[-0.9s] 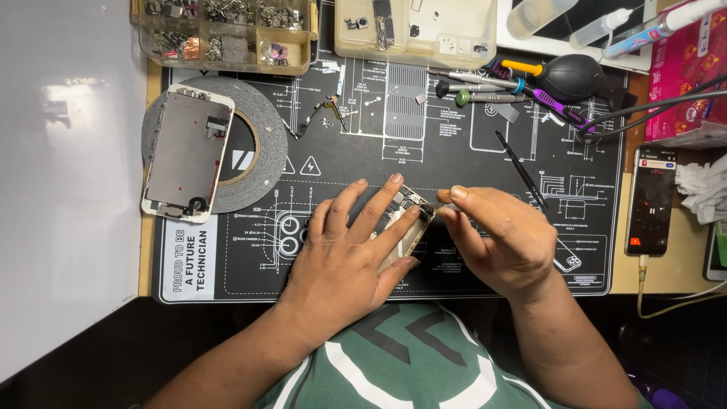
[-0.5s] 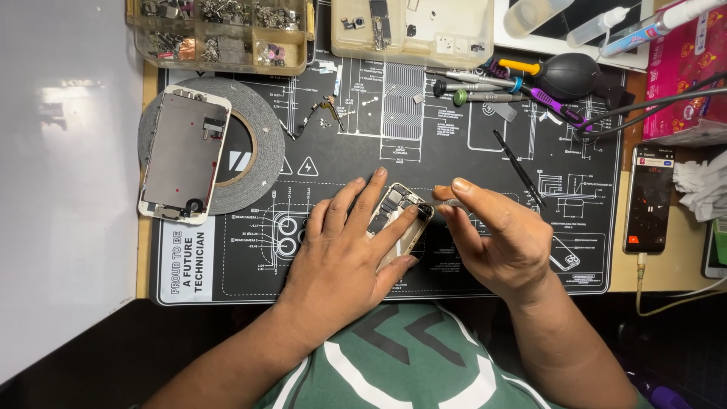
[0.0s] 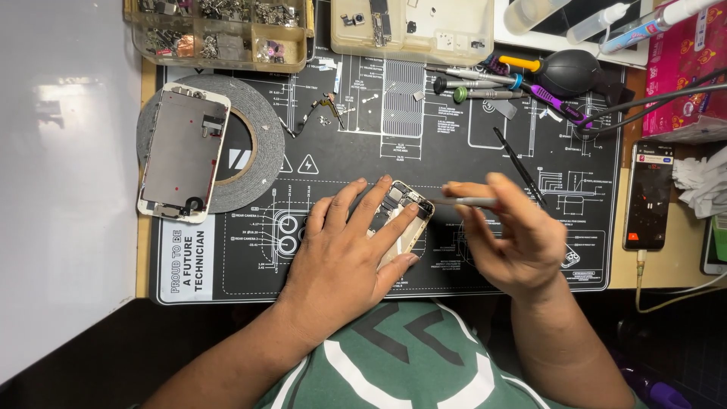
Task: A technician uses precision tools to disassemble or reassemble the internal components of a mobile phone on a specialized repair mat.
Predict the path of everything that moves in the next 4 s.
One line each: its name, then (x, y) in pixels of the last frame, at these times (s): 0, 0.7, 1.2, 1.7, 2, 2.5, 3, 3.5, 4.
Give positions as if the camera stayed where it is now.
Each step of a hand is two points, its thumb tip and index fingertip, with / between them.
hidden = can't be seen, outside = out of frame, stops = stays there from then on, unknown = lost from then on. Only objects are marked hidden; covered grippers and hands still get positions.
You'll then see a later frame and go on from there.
silver precision screwdriver with red cap: (477, 202) (509, 217) (586, 204) (540, 55) (513, 49) (523, 54) (519, 106) (538, 115) (518, 125)
right hand: (466, 218)/(495, 178) (490, 215)/(493, 211) (544, 194)/(546, 183) (508, 51)/(510, 43) (484, 50)/(484, 43) (489, 52)/(491, 48) (490, 115)/(486, 120) (513, 123)/(507, 120) (490, 133)/(485, 123)

